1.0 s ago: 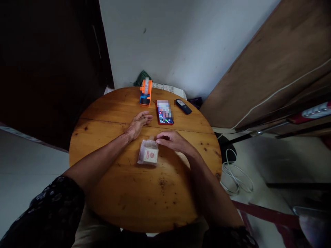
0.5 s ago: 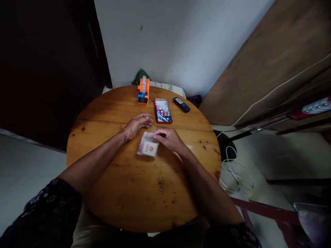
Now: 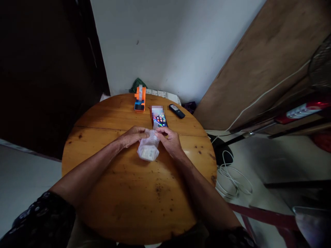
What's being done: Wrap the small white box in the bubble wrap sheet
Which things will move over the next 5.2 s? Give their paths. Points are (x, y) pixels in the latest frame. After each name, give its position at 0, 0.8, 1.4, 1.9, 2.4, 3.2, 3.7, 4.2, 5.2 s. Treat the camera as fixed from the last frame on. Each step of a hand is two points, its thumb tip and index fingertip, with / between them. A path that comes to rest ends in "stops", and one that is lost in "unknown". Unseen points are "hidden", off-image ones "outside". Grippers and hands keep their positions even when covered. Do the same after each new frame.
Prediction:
small white box: (148, 153) (144, 165) (145, 159) (145, 155) (144, 154) stops
bubble wrap sheet: (149, 146) (146, 154) (148, 145) (148, 142) (148, 142) (143, 144) (144, 143) (144, 143) (144, 146)
left hand: (150, 137)/(151, 136) (154, 132)/(151, 131) (149, 125)/(145, 128) (150, 130)/(141, 120) (144, 137)/(143, 126) (129, 124)/(130, 116) (140, 140)/(144, 140) (138, 155)/(138, 158) (54, 213)/(60, 205)
right hand: (156, 133)/(155, 131) (154, 137)/(155, 141) (160, 131)/(160, 137) (161, 129)/(161, 135) (161, 129)/(161, 134) (166, 128)/(163, 128) (163, 145)/(160, 148) (162, 149)/(157, 147) (158, 143)/(155, 142)

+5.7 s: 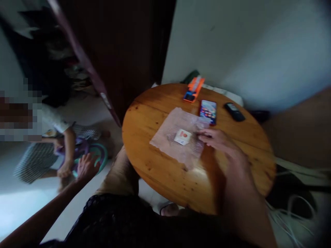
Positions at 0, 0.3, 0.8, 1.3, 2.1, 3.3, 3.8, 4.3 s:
small white box: (183, 137) (183, 137) (183, 137) (183, 137) (237, 145) (240, 146) stops
bubble wrap sheet: (179, 136) (179, 137) (181, 138) (183, 137) (182, 138) (181, 146) (181, 144) (179, 144)
left hand: (98, 161)/(100, 157) (142, 135)/(145, 130) (190, 129)/(190, 121) (192, 127)/(193, 126) (191, 151)/(197, 134) (187, 144)/(183, 131) (185, 139)/(182, 126) (176, 127)/(176, 121)
right hand: (200, 138)/(197, 136) (200, 139)/(197, 137) (204, 136)/(201, 135) (199, 135)/(195, 130) (236, 146)/(240, 142) (196, 133)/(200, 129) stops

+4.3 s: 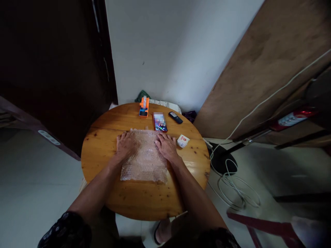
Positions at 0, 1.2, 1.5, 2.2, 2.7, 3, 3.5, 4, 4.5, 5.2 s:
small white box: (183, 141) (183, 141) (183, 141) (162, 143) (146, 154) (146, 154) (146, 155) (146, 155) (146, 155) (147, 158)
bubble wrap sheet: (145, 156) (144, 154) (144, 154) (144, 154) (144, 154) (144, 154) (144, 154) (144, 149) stops
left hand: (138, 141)/(137, 136) (148, 159)/(150, 145) (147, 180)/(154, 166) (144, 185)/(146, 170) (137, 183)/(140, 173) (135, 180)/(137, 173) (134, 181)/(138, 175) (135, 171)/(140, 169) (141, 160)/(139, 161) (145, 155)/(142, 158)
right hand: (156, 140)/(157, 135) (158, 140)/(156, 136) (158, 138)/(157, 132) (163, 150)/(162, 138) (149, 159)/(145, 147) (148, 161)/(146, 144) (159, 186)/(156, 170) (151, 170)/(149, 171) (154, 159)/(152, 162) (153, 156)/(152, 156)

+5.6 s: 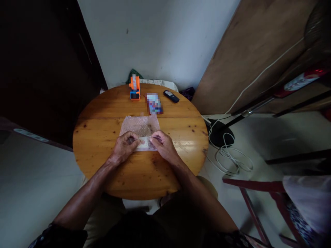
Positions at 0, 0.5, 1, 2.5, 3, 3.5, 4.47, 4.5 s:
small white box: (143, 143) (139, 144) (133, 144) (133, 146) (140, 145) (147, 144) stops
left hand: (140, 140)/(137, 141) (138, 139)/(138, 137) (129, 140)/(130, 129) (131, 141)/(128, 143) (136, 142)/(134, 143) (139, 143)/(142, 144) (142, 144)/(147, 138) (143, 144)/(147, 138)
right hand: (150, 138)/(150, 139) (146, 148)/(140, 143) (144, 146)/(137, 143) (140, 147)/(136, 144) (142, 146)/(137, 138) (153, 141)/(146, 130) (154, 140)/(159, 126) (154, 139)/(159, 126)

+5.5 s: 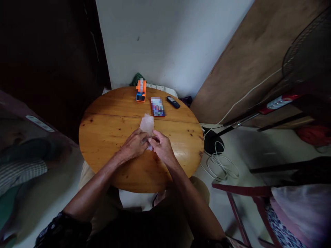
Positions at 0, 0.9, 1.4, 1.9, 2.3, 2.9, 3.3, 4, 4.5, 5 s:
bubble wrap sheet: (147, 132) (147, 130) (147, 130) (147, 133) (147, 133) (148, 133) (146, 140) (145, 144) (145, 146) (149, 140)
left hand: (146, 142)/(149, 141) (148, 138)/(145, 130) (145, 140)/(146, 130) (146, 141)/(149, 134) (146, 141)/(149, 135) (146, 141)/(148, 136) (144, 141)/(142, 128) (140, 149)/(145, 139) (143, 147)/(146, 139) (148, 145)/(150, 138)
right hand: (149, 139)/(149, 130) (149, 147)/(147, 129) (150, 147)/(148, 131) (153, 133)/(154, 129) (148, 126)/(150, 126) (147, 127)/(149, 127) (150, 139)/(147, 137) (149, 147)/(144, 146) (149, 149)/(141, 145) (151, 137)/(152, 138)

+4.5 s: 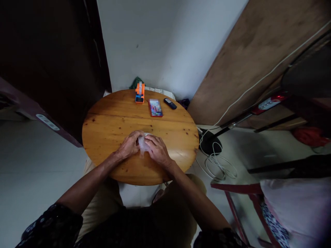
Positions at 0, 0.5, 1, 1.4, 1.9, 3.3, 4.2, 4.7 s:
small white box: (144, 145) (147, 141) (147, 138) stops
bubble wrap sheet: (144, 143) (148, 138) (148, 134) stops
left hand: (142, 144)/(145, 137) (147, 142)/(149, 136) (150, 138)/(150, 128) (148, 136)/(142, 130) (149, 138)/(146, 133) (148, 135)/(145, 129) (148, 133)/(144, 120) (149, 133)/(145, 120)
right hand: (148, 146)/(141, 142) (149, 134)/(150, 136) (152, 129)/(152, 129) (153, 131)/(153, 130) (152, 131)/(147, 132) (150, 132)/(146, 131) (149, 130)/(144, 130) (151, 126)/(147, 123)

